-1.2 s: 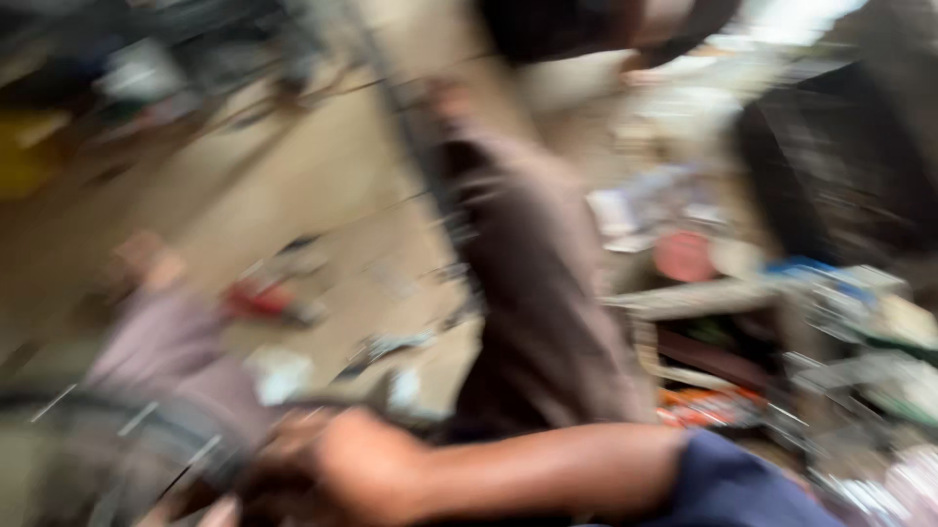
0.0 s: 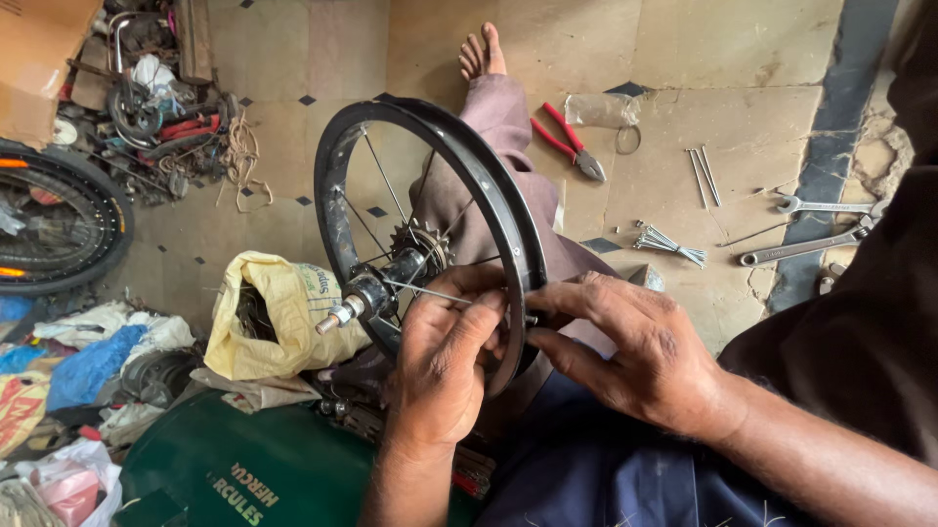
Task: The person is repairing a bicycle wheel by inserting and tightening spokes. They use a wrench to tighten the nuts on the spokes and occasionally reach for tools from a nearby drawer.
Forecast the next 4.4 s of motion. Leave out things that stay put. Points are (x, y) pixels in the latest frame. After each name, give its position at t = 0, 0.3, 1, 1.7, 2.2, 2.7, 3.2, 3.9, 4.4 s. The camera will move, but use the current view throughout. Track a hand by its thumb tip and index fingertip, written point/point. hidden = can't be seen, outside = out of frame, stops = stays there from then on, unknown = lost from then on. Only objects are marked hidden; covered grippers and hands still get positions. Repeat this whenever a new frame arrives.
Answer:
small black bicycle wheel: (428, 249) (428, 249) (434, 247) (441, 230) (441, 230) (447, 233) (439, 237) stops
left hand: (496, 300)/(506, 278) (494, 297)/(505, 277) (515, 292)/(530, 280) (534, 277)/(549, 268) (535, 281)/(553, 274) (562, 302)/(523, 246) (418, 278)/(344, 251) (430, 237)/(380, 223) (448, 240)/(379, 222)
right hand: (542, 348)/(542, 308) (542, 347)/(539, 310) (552, 335)/(563, 300) (579, 311)/(589, 281) (581, 314)/(589, 283) (611, 289)/(616, 265) (604, 283)/(605, 267) (580, 295)/(587, 272) (602, 289)/(609, 269)

